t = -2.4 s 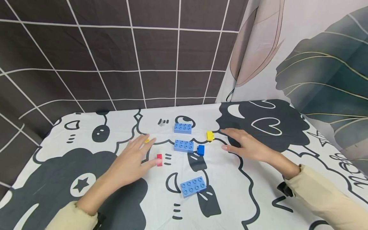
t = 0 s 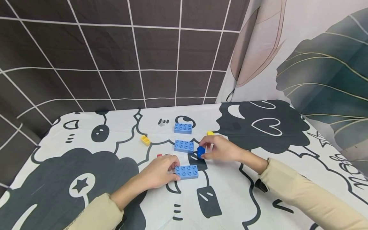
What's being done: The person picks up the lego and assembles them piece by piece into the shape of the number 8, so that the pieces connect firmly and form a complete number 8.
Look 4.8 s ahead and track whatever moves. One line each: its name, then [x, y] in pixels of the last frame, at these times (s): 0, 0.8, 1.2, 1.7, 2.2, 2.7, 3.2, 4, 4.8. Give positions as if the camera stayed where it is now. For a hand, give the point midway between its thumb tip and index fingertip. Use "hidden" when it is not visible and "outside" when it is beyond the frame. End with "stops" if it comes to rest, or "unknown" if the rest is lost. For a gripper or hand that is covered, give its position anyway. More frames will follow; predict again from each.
small dark blue lego brick: [201, 152] [196, 166] stops
small red lego brick: [159, 156] [159, 156] [159, 156] [159, 156] [159, 156] [159, 156] [159, 156] [160, 160] [179, 169]
left hand: [181, 174] [181, 174] [181, 174] [181, 174] [181, 175] [180, 170] [165, 157] [164, 162] [182, 171]
right hand: [203, 153] [199, 168] [199, 170] stops

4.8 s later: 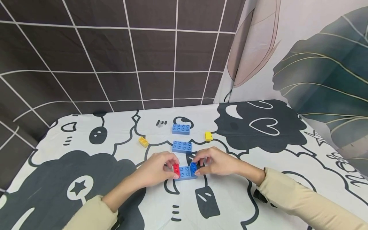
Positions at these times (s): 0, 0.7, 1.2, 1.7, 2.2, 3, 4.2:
right hand: [196, 171] [197, 171] [196, 171] [196, 171] [196, 171] [194, 156] [194, 150]

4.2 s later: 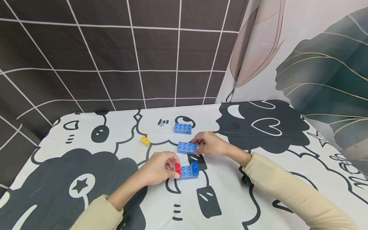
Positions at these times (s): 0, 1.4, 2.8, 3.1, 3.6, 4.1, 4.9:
light blue 2x4 lego brick: [187, 148] [188, 164] stops
right hand: [196, 149] [198, 166] [196, 167] [196, 167] [196, 167] [197, 168] [206, 143]

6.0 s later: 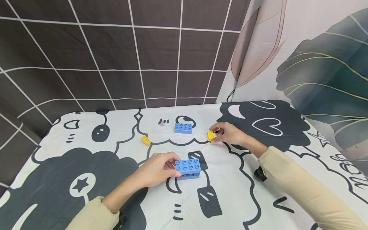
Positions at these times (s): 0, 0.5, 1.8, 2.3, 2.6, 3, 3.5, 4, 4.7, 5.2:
small yellow lego brick: [211, 135] [211, 135] [209, 144] [205, 151] [202, 154] [200, 159] [198, 160] stops
right hand: [214, 136] [214, 137] [212, 146] [208, 154] [204, 156] [201, 161] [198, 163] stops

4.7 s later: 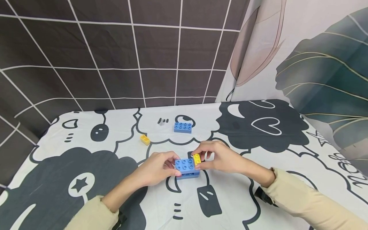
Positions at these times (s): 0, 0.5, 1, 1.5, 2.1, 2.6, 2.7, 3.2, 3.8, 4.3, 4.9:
small yellow lego brick: [145, 139] [145, 139] [145, 139] [145, 139] [145, 138] [145, 138] [145, 138] [147, 139] [151, 142] [158, 145] [169, 156]
left hand: [183, 169] [183, 169] [172, 156] [152, 138] [146, 137] [145, 139] [145, 140] [147, 139] [155, 143] [161, 147] [174, 158]

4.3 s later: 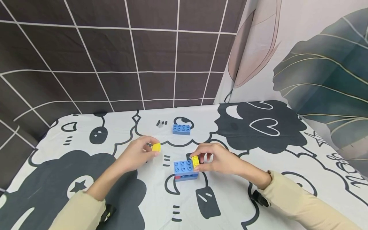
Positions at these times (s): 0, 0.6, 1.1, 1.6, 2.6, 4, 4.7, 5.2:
small yellow lego brick: [156, 148] [167, 158] [174, 163] [176, 163] stops
left hand: [160, 149] [172, 160] [179, 166] stops
right hand: [195, 165] [195, 165] [195, 165] [194, 165] [195, 165] [195, 165] [197, 144] [194, 129]

